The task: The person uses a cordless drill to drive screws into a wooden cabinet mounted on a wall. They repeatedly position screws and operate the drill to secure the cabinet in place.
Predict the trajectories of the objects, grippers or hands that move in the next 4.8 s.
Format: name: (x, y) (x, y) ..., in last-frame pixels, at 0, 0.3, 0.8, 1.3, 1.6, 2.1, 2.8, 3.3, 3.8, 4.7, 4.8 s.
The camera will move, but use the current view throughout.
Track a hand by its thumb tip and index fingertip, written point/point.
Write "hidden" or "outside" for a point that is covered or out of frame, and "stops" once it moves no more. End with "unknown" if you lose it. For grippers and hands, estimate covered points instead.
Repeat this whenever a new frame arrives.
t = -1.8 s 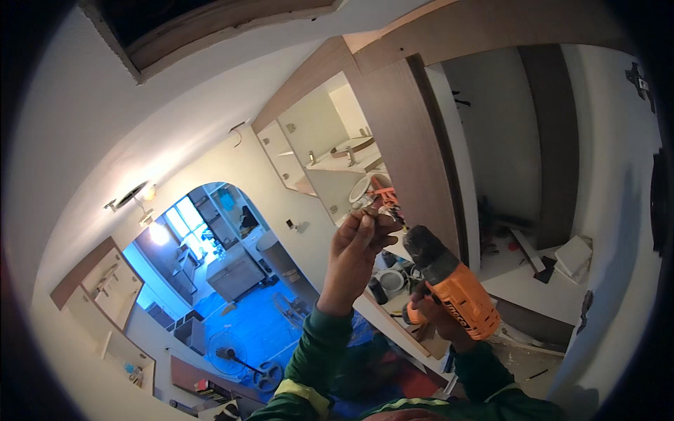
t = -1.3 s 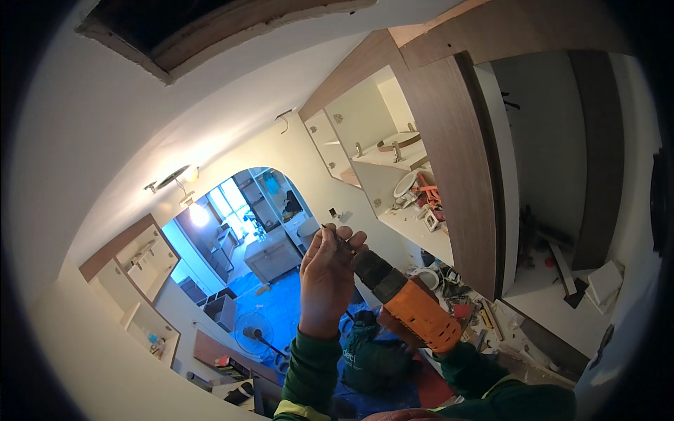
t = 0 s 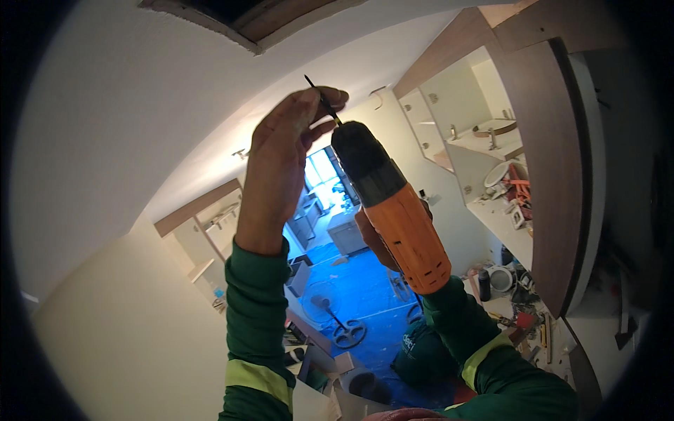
orange cordless drill: (394, 216) (363, 201) (343, 197) (332, 200) stops
black screw: (310, 82) (288, 62) (284, 54) (282, 50) (283, 51) (284, 50) (290, 45) (289, 47) (288, 44) stops
left hand: (306, 96)/(334, 96) (286, 77)/(311, 74) (285, 67)/(307, 70) (284, 61)/(301, 59) (281, 63)/(302, 64) (280, 62)/(305, 71) (288, 60)/(310, 66) (294, 58)/(305, 63) (286, 58)/(305, 66) (290, 53)/(303, 58) (289, 53)/(301, 59)
right hand: (371, 222)/(372, 204) (335, 210)/(338, 183) (322, 211)/(311, 182) (304, 209)/(303, 180) (310, 205)/(303, 180) (306, 204)/(301, 180) (311, 221)/(305, 197) (309, 210)/(300, 199) (319, 202)/(302, 199) (322, 203)/(300, 201) (318, 203)/(297, 203)

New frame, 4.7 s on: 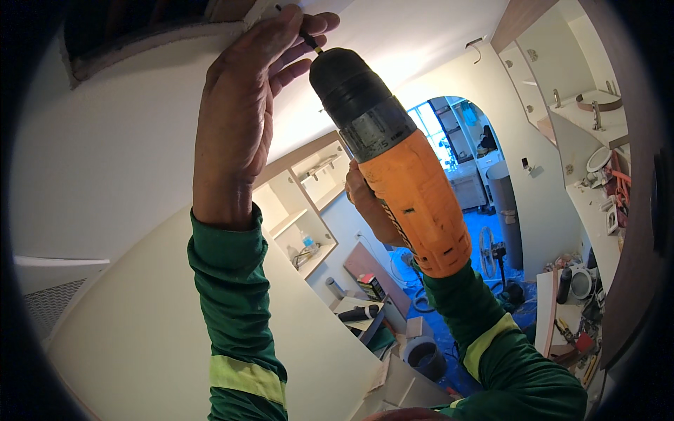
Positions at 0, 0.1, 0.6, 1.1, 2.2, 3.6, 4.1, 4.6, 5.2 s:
orange cordless drill: (400, 168) (403, 166) (395, 169) (386, 169) (387, 173) (379, 149) (376, 143) (381, 139) (381, 139)
left hand: (279, 22)/(314, 18) (277, 22)/(312, 20) outside outside (252, 28)/outside (249, 31)/outside (248, 28)/outside (246, 20)/outside (255, 14)/outside
right hand: (387, 176)/(364, 171) (383, 176)/(361, 173) (365, 174)/(356, 158) (367, 171)/(354, 155) (379, 172)/(359, 157) (398, 177)/(376, 151) (366, 156)/(372, 124) (363, 149)/(374, 120) (383, 135)/(400, 113)

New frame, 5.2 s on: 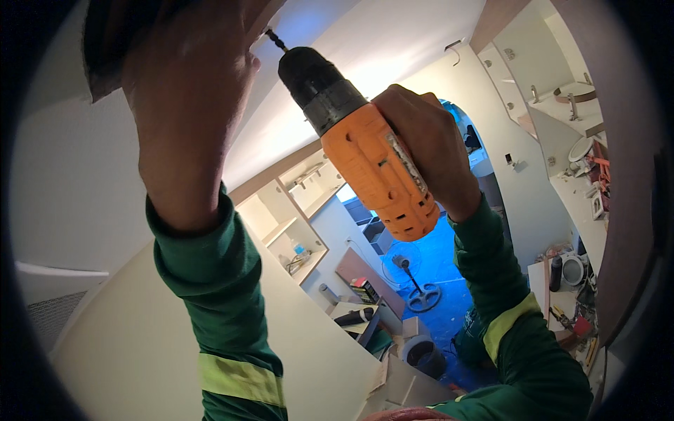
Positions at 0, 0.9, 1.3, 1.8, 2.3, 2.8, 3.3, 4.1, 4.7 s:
orange cordless drill: (362, 144) (575, 314) (620, 318) (617, 284) hidden (604, 361) (477, 160) (393, 130) (378, 137)
left hand: (249, 38)/outside (245, 29)/outside (601, 157)/(570, 71) (486, 72)/(413, 31) outside/(287, 23) (400, 14)/(285, 21) (329, 75)/(393, 57) (288, 65)/(319, 56) outside
right hand: (364, 141)/(378, 120) (555, 309)/(565, 290) (582, 304)/(581, 292) (583, 288)/(585, 252) (590, 345)/(602, 299) (561, 340)/(569, 310) (429, 167)/(437, 139) (362, 157)/(359, 133) (355, 156)/(356, 129)

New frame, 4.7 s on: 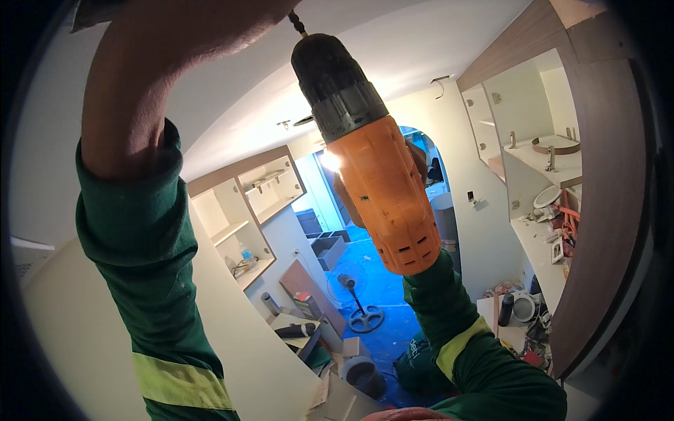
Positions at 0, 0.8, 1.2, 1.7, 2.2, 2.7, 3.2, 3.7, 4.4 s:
orange cordless drill: (369, 156) (360, 156) (392, 176) (580, 246) (606, 231) (597, 225) (578, 227) (582, 235) (577, 150)
left hand: outside outside outside (505, 120)/(488, 86) (563, 62)/(586, 86) (561, 64)/(580, 89) (541, 88)/(559, 107) (553, 97)/(570, 120) outside
right hand: (339, 171)/(348, 142) (346, 165)/(360, 141) (385, 178)/(400, 151) (538, 243)/(549, 221) (556, 234)/(558, 203) (552, 222)/(551, 195) (535, 231)/(544, 197) (551, 235)/(554, 207) (520, 143)/(517, 123)

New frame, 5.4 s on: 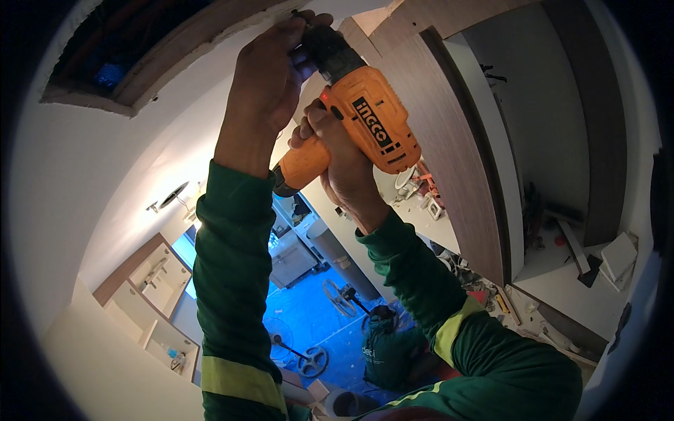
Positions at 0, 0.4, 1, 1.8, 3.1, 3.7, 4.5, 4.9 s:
orange cordless drill: (361, 103) (364, 103) (371, 106) (389, 131) (514, 235) (508, 242) (440, 229) (425, 225)
silver screw: hidden hidden hidden hidden hidden (327, 24) (339, 137) (319, 152)
left hand: (292, 21)/(315, 16) (297, 20)/(315, 12) (290, 16)/(310, 8) (291, 18)/(305, 18) (297, 15)/(308, 13) (323, 38)/(337, 35) (343, 144)/(354, 142) (326, 156)/(337, 156)
right hand: (313, 117)/(310, 113) (316, 116)/(315, 120) (323, 120)/(323, 120) (341, 145)/(340, 145) (471, 242)/(467, 226) (468, 249)/(466, 234) (400, 251)/(399, 232) (393, 245)/(398, 218)

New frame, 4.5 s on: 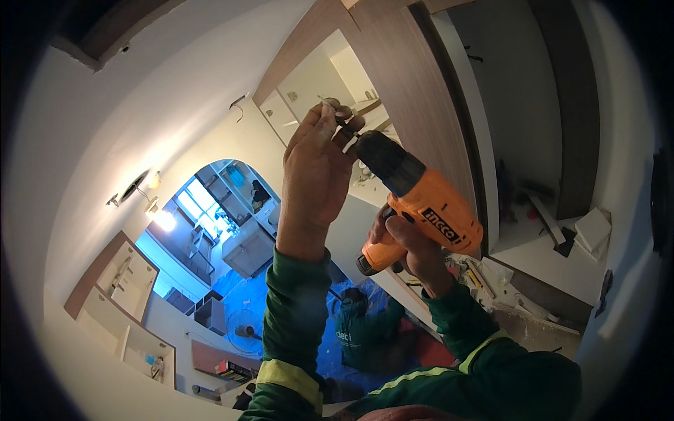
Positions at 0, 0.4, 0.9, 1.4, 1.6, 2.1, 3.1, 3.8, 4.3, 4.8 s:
orange cordless drill: (427, 198) (411, 194) (396, 201) (386, 207) (368, 208) (311, 151) (273, 140) stops
silver screw: (322, 100) (298, 117) (297, 112) (297, 110) (299, 100) (243, 11) hidden hidden hidden (204, 3)
left hand: (326, 108)/(338, 106) (306, 122)/(318, 122) (299, 115)/(314, 113) (296, 115)/(312, 116) (298, 109)/(315, 113) (238, 26)/(249, 23) (226, 4)/(245, 0) (233, 4)/outside (231, 4)/outside outside
right hand: (387, 222)/(383, 203) (379, 217)/(381, 189) (362, 218)/(355, 206) (352, 227)/(350, 209) (347, 225)/(351, 199) (277, 174)/(269, 161) (249, 169)/(241, 151) (267, 168)/(241, 154) (262, 164)/(241, 146) (241, 166)/(230, 149)

